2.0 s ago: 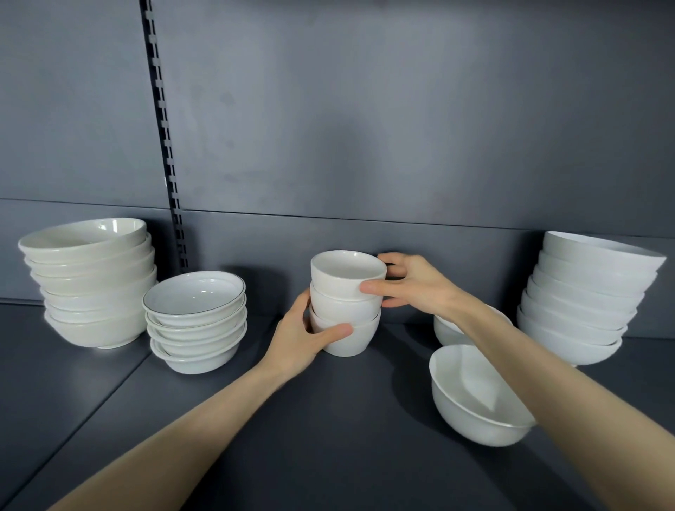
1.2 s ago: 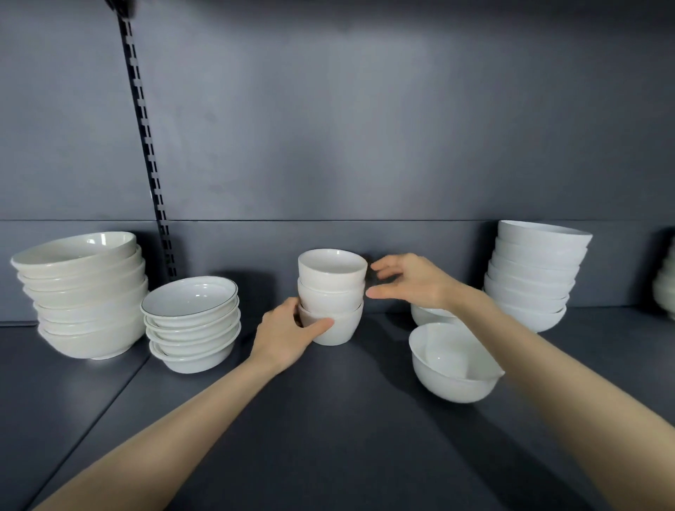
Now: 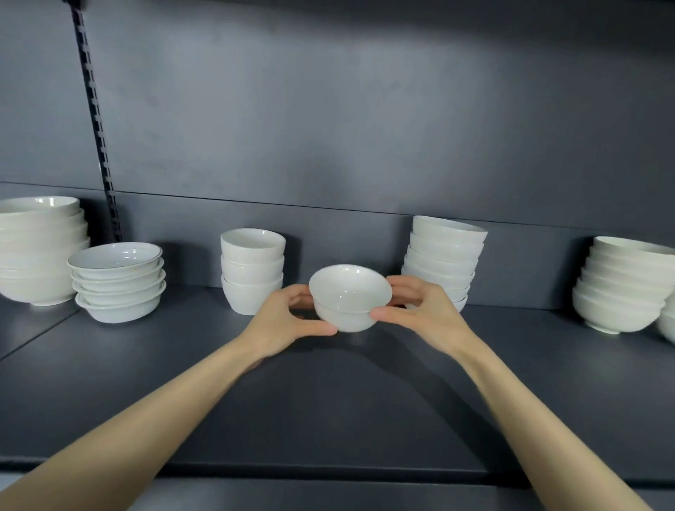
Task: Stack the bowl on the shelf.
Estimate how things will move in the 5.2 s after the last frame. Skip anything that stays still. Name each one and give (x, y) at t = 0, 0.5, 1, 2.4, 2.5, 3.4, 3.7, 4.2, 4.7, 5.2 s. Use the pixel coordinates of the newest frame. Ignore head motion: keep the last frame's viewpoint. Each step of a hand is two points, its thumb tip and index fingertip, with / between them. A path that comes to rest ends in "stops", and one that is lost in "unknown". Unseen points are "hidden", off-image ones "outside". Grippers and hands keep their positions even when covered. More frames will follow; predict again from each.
small white flared bowl: (349, 296) (356, 267) (353, 277) (415, 314) (437, 317) outside outside outside outside outside
small white flared bowl: (351, 297) (351, 297) (351, 297) (409, 361) (432, 367) outside outside outside outside outside
left hand: (336, 332)/(327, 296) (344, 291)/(335, 264) (341, 298)/(341, 274) (402, 366)/(384, 326) (426, 373)/(403, 328) outside/(659, 306) outside/(663, 281) outside outside outside
right hand: (372, 314)/(378, 283) (366, 276)/(374, 257) (364, 284)/(370, 268) (456, 339)/(463, 315) (486, 341)/(501, 320) outside outside outside outside outside

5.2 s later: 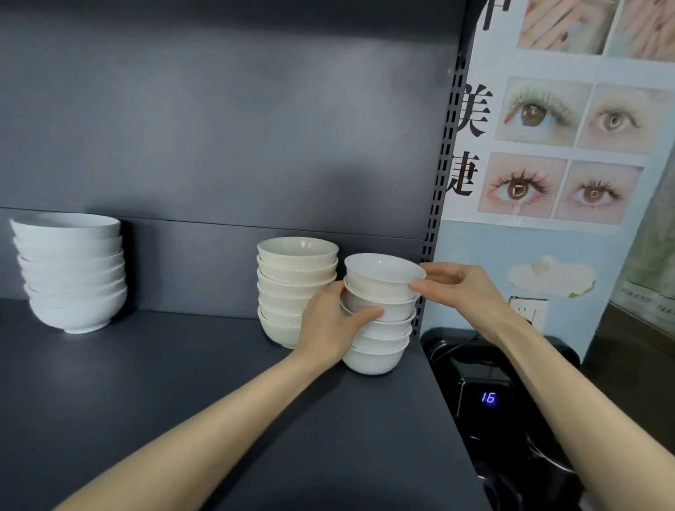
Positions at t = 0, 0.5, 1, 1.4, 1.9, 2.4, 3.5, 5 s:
small white flared bowl: (383, 310) (381, 315) (379, 316) (364, 307) stops
stack of six white bowls: (72, 272) (72, 272) (72, 272) (72, 272) (72, 272) (72, 272) (72, 272) (45, 265)
left hand: (380, 304)/(359, 292) (375, 308)/(360, 302) (372, 310)/(354, 305) (345, 293)/(330, 282) (95, 231)/(85, 178) outside outside (27, 315)/(31, 261)
right hand: (410, 282)/(415, 263) (405, 290)/(409, 277) (405, 292)/(405, 279) (396, 282)/(405, 252) (190, 230)/(210, 190) outside outside outside/(35, 226)

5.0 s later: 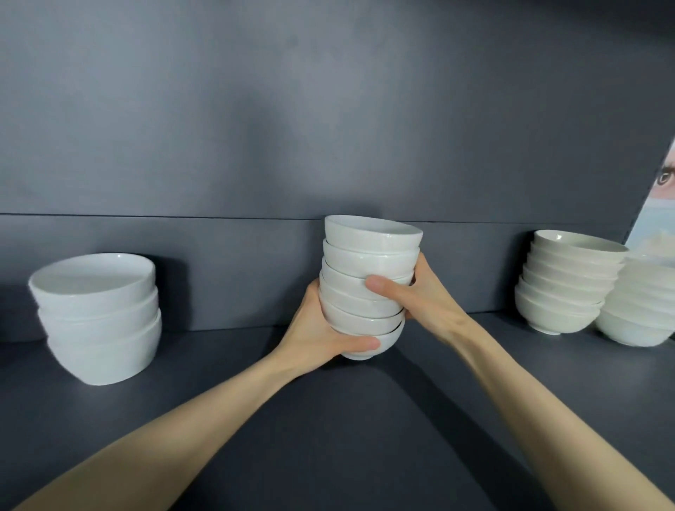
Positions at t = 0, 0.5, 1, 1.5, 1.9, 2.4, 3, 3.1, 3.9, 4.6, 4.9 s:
stack of six white bowls: (366, 287) (213, 355) hidden hidden hidden hidden hidden hidden hidden hidden hidden
left hand: (370, 345)/(354, 283) (240, 479)/(198, 331) unknown
right hand: (364, 282)/(376, 243) (154, 369)/(189, 282) unknown

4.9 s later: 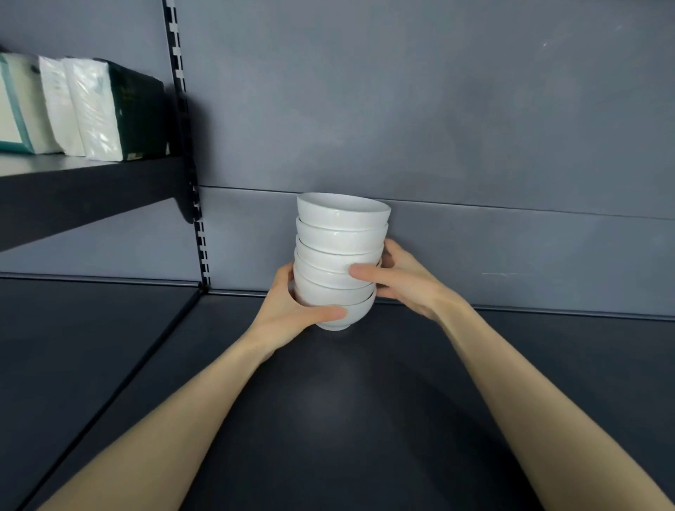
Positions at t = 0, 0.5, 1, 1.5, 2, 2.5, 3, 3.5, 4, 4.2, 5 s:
left hand: (343, 313)/(313, 263) (340, 320)/(320, 264) (340, 322)/(324, 269) (344, 314)/(323, 260) (349, 271)/(324, 234) (351, 269)/(324, 233) (352, 271)/(325, 233) (331, 292)/(309, 277) (648, 301)/(621, 222) outside outside
right hand: (349, 274)/(360, 241) (353, 304)/(357, 246) (354, 303)/(357, 246) (360, 245)/(375, 215) (362, 225)/(372, 199) (361, 225)/(375, 198) (359, 223)/(376, 193) (400, 257)/(405, 223) outside outside outside

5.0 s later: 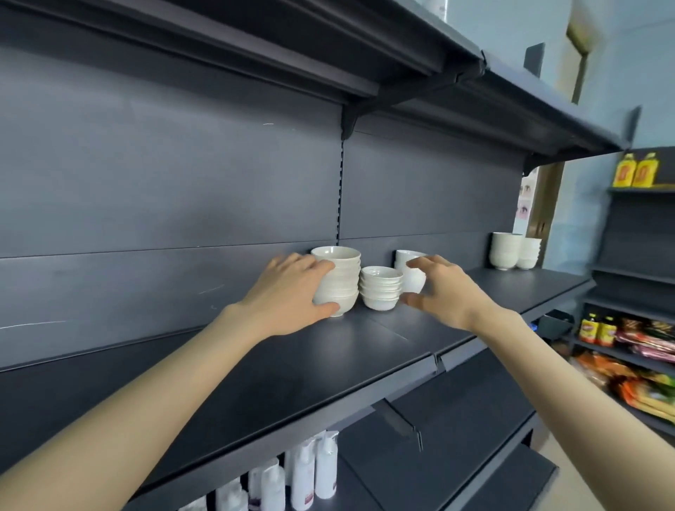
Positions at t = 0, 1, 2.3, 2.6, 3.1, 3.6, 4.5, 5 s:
stack of cream bowls: (337, 280) (337, 280) (336, 279) (332, 281) (335, 279) (352, 279) (286, 318) (110, 303)
left hand: (340, 300)/(334, 262) (350, 294)/(311, 270) (348, 298)/(325, 283) (344, 301)/(317, 283) (346, 308)/(337, 282) (369, 310)/(351, 282) (344, 368)/(287, 324) (134, 372)/(106, 313)
right hand: (399, 294)/(406, 263) (352, 266)/(353, 238) (344, 268)/(348, 244) (344, 274)/(344, 249) (345, 270)/(341, 258) (377, 272)/(354, 254) (317, 300)/(292, 270) (127, 284)/(138, 251)

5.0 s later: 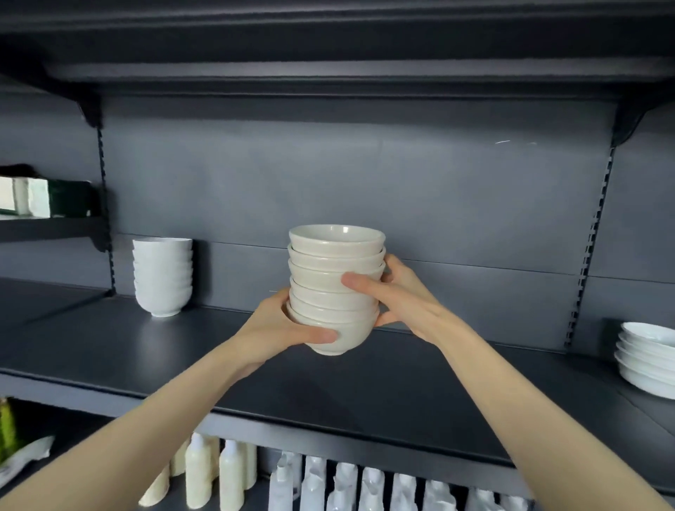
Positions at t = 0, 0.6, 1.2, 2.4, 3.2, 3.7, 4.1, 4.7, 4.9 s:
stack of cream bowls: (334, 288) (244, 260) (187, 276) (208, 281) stops
left hand: (335, 339)/(331, 294) (244, 296)/(244, 264) (180, 308)/(196, 281) (204, 312)/(208, 286) (201, 306)/(205, 281) (201, 297)/(205, 280) (201, 296)/(203, 277) (196, 288)/(195, 267) (197, 289)/(195, 266)
right hand: (343, 276)/(357, 254) (248, 252)/(267, 237) (189, 269)/(215, 258) (206, 280)/(231, 264) (205, 276)/(236, 261) (203, 276)/(232, 263) (205, 276)/(238, 264) (206, 278)/(228, 262) (207, 277)/(229, 265)

